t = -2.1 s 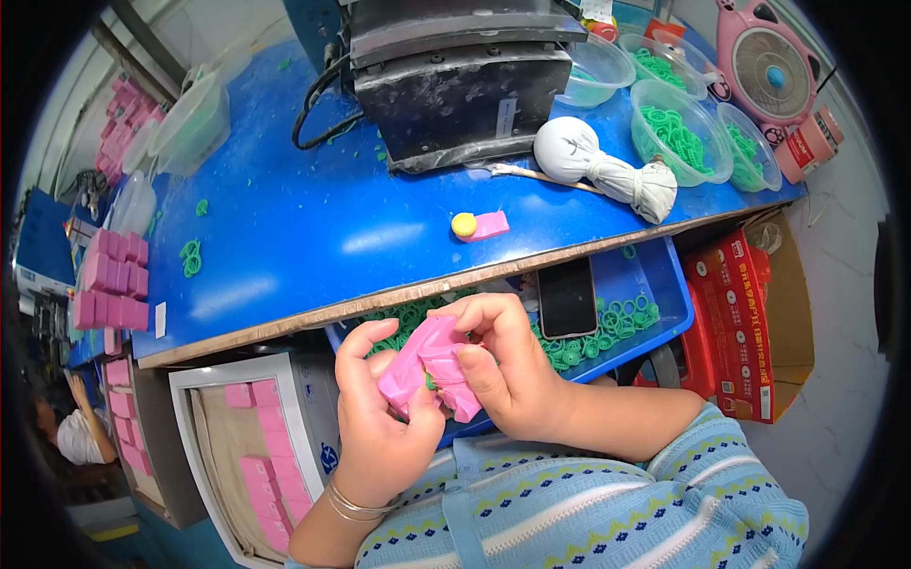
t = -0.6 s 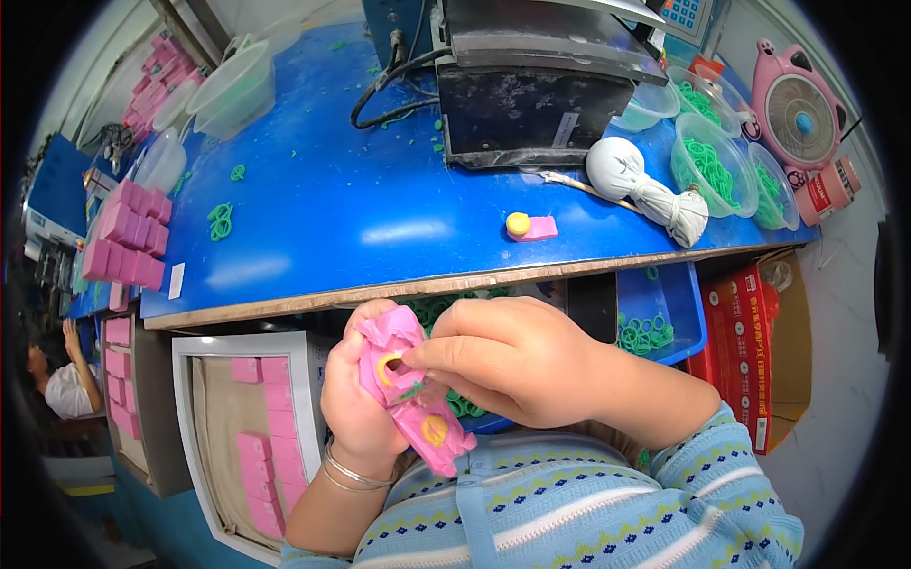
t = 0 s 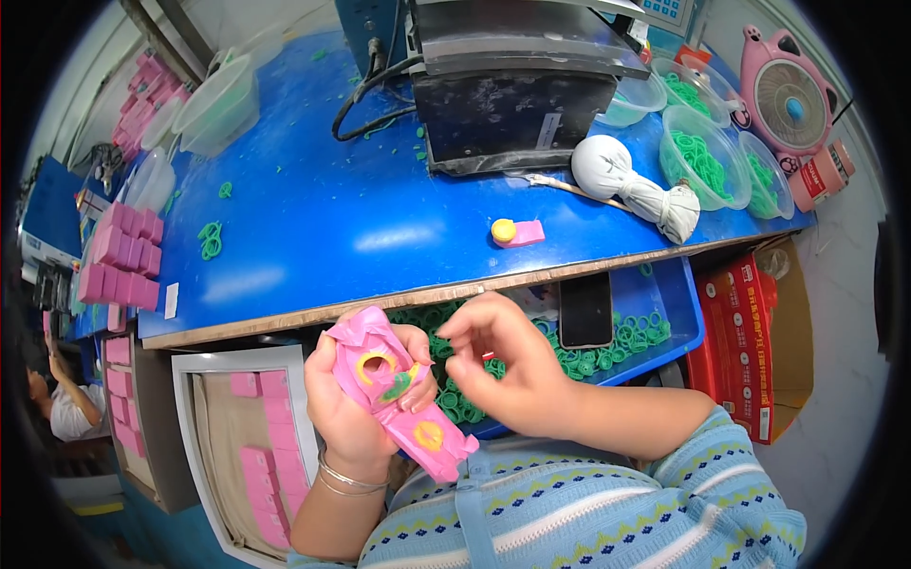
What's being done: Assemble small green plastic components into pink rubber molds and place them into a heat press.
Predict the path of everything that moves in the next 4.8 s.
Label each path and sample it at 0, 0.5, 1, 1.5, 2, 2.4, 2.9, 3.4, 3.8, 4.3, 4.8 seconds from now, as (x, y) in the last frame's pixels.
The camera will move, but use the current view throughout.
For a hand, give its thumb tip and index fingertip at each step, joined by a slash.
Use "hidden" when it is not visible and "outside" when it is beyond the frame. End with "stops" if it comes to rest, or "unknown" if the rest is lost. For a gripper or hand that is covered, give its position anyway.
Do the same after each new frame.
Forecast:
pink rubber mold: (396, 391) (381, 387) (436, 429) (425, 421) (428, 421) (435, 433) (440, 436) (440, 436) (446, 432) (394, 374) (429, 371)
green plastic ring: (397, 385) (429, 414) (413, 376) (401, 385) (410, 404) (404, 394) (424, 403) (425, 410) (431, 403) (726, 86) hidden
left hand: (326, 331)/(392, 330) (377, 441)/(331, 348) (432, 400)/(406, 333) (412, 391)/(402, 361) (433, 392)/(422, 377) (427, 403)/(403, 358) (452, 427)/(413, 373) (459, 435)/(417, 380) (460, 429)/(421, 369) (344, 356)/(419, 338) (405, 379)/(435, 343)
right hand: (447, 351)/(450, 343) (419, 423)/(415, 402) (427, 373)/(420, 357) (449, 373)/(436, 349) (449, 383)/(457, 368) (449, 355)/(473, 363) (456, 371)/(463, 386) (469, 382)/(469, 387) (477, 392)/(472, 361) (743, 96)/(741, 102) (663, 120)/(670, 121)

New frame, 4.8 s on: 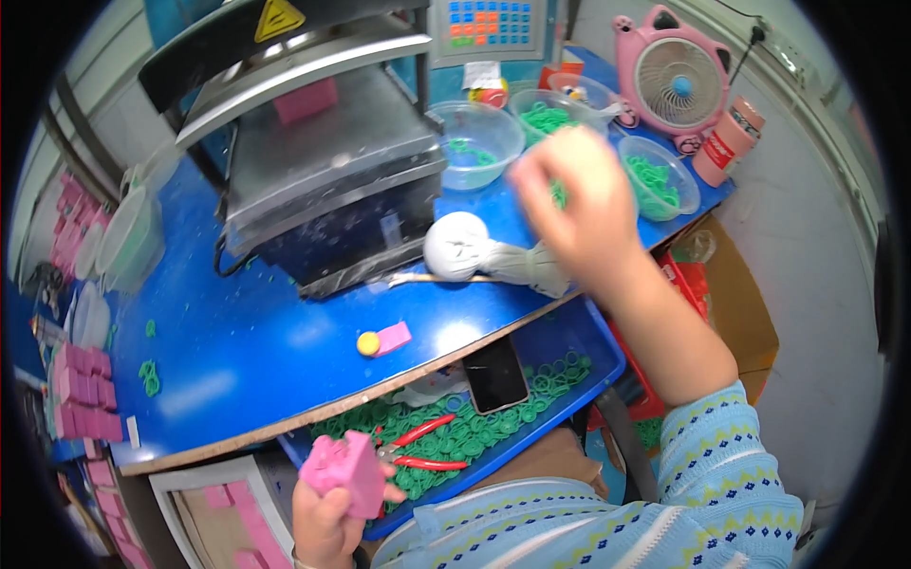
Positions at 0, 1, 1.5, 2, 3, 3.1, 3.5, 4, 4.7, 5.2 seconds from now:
pink rubber mold: (346, 472) (358, 483) (368, 491) (397, 519) (390, 525) (384, 514) (356, 483) (354, 490) (363, 487) (369, 500)
pink and yellow mold insert: (382, 340) (377, 469) (366, 479) (374, 485) (388, 497) (374, 485) hidden hidden (359, 482) (356, 480)
left hand: (321, 485)/(350, 444) (350, 471)/(327, 457) (361, 487)/(356, 461) (403, 506)/(390, 480) (402, 510)/(382, 485) (392, 500)/(368, 472) (361, 481)/(339, 460) (345, 489)/(339, 459) (345, 480)/(320, 463) (300, 471)/(258, 425)
right hand: (517, 180)/(526, 176) (400, 468)/(389, 447) (419, 492)/(399, 473) (360, 469)/(382, 469) (330, 440)/(379, 478) (337, 449)/(361, 456) (367, 480)/(348, 451) (380, 493)/(363, 465) (376, 481)/(369, 453) (384, 492)/(369, 464)

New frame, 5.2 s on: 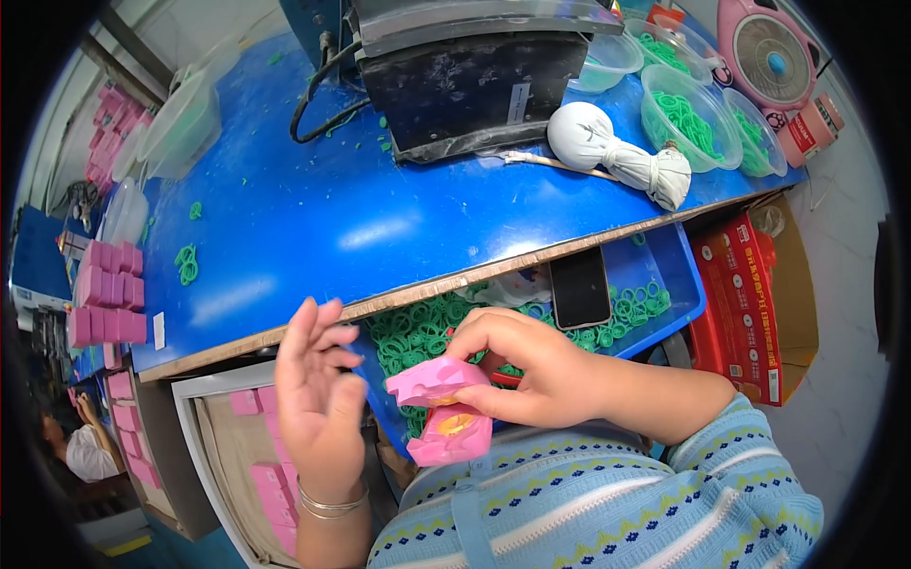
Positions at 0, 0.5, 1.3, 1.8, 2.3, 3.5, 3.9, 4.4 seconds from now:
pink rubber mold: (444, 410) (440, 400) (445, 405) (432, 367) (440, 394) (459, 372) (469, 376) (467, 376)
left hand: (367, 369)/(318, 310) (437, 392)/(421, 350) (442, 394)/(437, 348) (432, 396)/(422, 326) (436, 432)/(429, 351) (480, 413)/(387, 317) (497, 422)/(404, 314) (493, 419)/(402, 323)
right hand: (462, 401)/(452, 365) (457, 396)/(435, 344) (459, 388)/(468, 363) (458, 388)/(461, 343) (461, 423)/(447, 366) (446, 300)/(414, 343) (456, 294)/(432, 343) (459, 293)/(427, 341)

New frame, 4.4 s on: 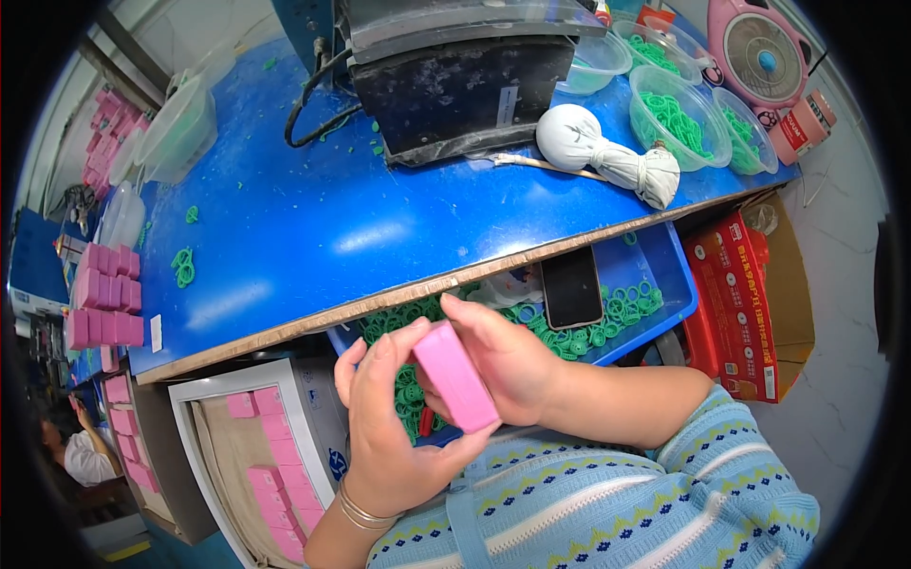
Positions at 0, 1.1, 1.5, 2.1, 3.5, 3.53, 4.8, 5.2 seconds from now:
pink rubber mold: (455, 376) (332, 381) (248, 375) (324, 282) outside outside hidden hidden
clear plastic plate: (471, 20) (463, 11) (510, 206) (422, 350) (535, 90) (528, 72) (455, 34) (450, 35)
pink rubber mold: hidden outside (499, 96) (274, 258) (299, 251) (298, 253) (319, 248) (317, 252)
left hand: (484, 419)/(390, 325) (314, 431)/(342, 312) (340, 402)/(199, 316) (385, 331)/(290, 261) (344, 260)/(278, 220) (342, 260)/(278, 221) (333, 264)/(265, 214) (332, 265)/(252, 215)
right hand: (447, 295)/(416, 343) (571, 16)/(511, 63) (639, 286)/(521, 221) (497, 419)/(435, 375) (692, 96)/(550, 62) (681, 75)/(545, 46) (551, 15)/(518, 72) (539, 7)/(515, 62)

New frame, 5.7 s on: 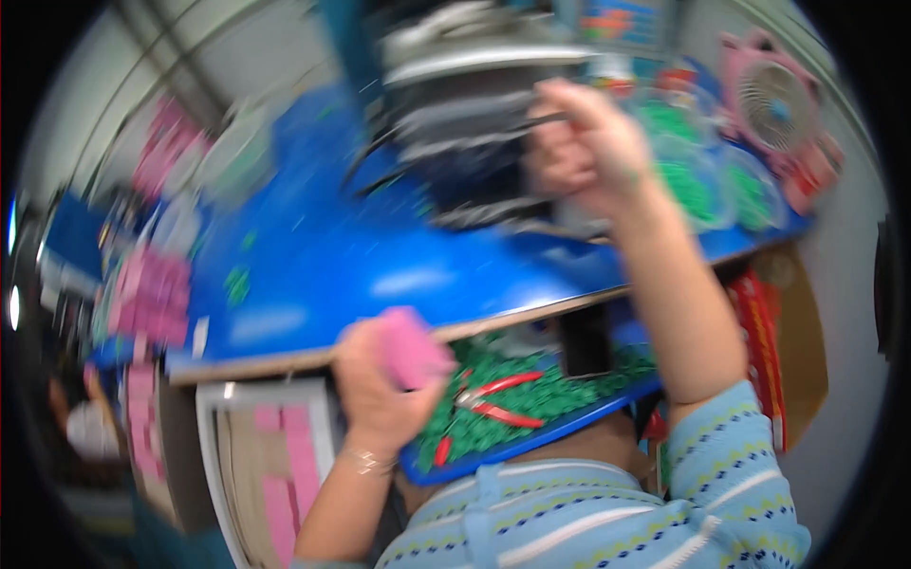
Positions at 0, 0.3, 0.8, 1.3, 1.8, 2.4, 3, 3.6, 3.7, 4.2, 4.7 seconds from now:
clear plastic plate: (470, 128) (484, 93) (495, 105) stops
pink rubber mold: (407, 347) (275, 431) (271, 438) stops
pink rubber mold: (269, 491) (269, 491) (282, 496) (291, 498) (296, 442) (456, 434) (436, 430) (412, 430) (415, 428) (414, 423) (454, 419)
pink and yellow mold insert: hidden hidden hidden hidden hidden hidden (455, 418) (509, 282) stops
left hand: (432, 369)/(389, 331) (318, 432)/(259, 423) (292, 436)/(252, 430) (292, 475)/(248, 456) (310, 446)/(285, 417) (498, 490)/(471, 416) (428, 449)/(402, 424) (385, 439)/(372, 422) (388, 438)/(375, 421) (384, 421)/(393, 403) (491, 469)/(451, 363)
right hand: (542, 84)/(564, 131) (571, 80)/(589, 134) (580, 83)/(595, 130) (576, 83)/(586, 131) (485, 365)/(490, 357) (448, 444)/(463, 401) (469, 405)/(475, 434) (520, 279)/(521, 259) (515, 290)/(509, 270) (507, 355)/(516, 301) (482, 398)/(458, 387)

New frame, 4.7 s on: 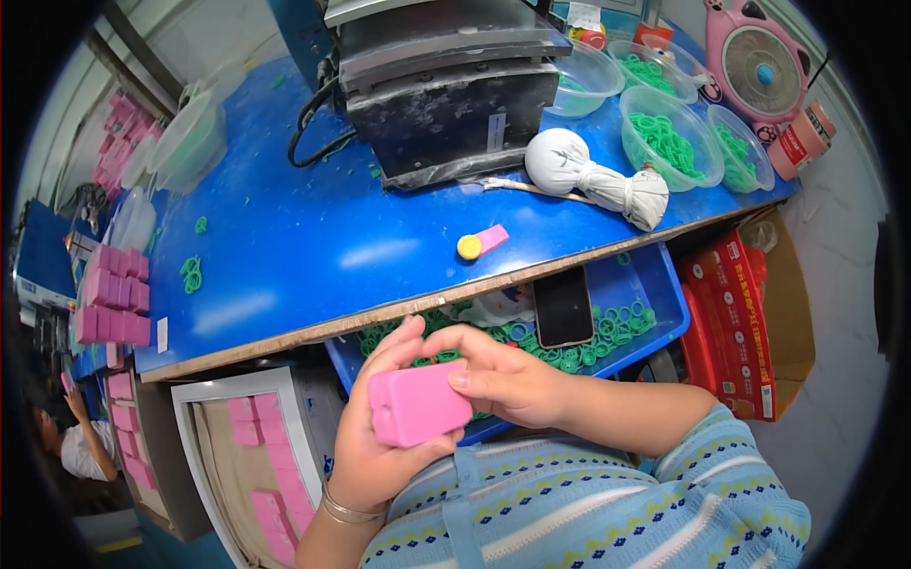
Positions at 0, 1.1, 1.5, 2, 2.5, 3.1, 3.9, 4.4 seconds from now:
pink rubber mold: (420, 403) (427, 384) (432, 391) (373, 389) (375, 422) (367, 415) (323, 403) (424, 433)
green plastic ring: hidden hidden (428, 400) (352, 378) (372, 416) (364, 401) (431, 372) (422, 374)
left hand: (465, 459)/(413, 339) (437, 404)/(387, 329) (416, 411)/(388, 353) (311, 411)/(358, 328) (290, 372)/(369, 361) (286, 372)/(357, 362) (318, 403)/(317, 358) (421, 398)/(415, 363)
right hand: (451, 377)/(425, 365) (444, 386)/(438, 381) (472, 361)/(444, 365) (445, 389)/(449, 396) (409, 436)/(388, 386) (399, 394)/(402, 369) (446, 385)/(439, 361) (436, 385)/(433, 361)

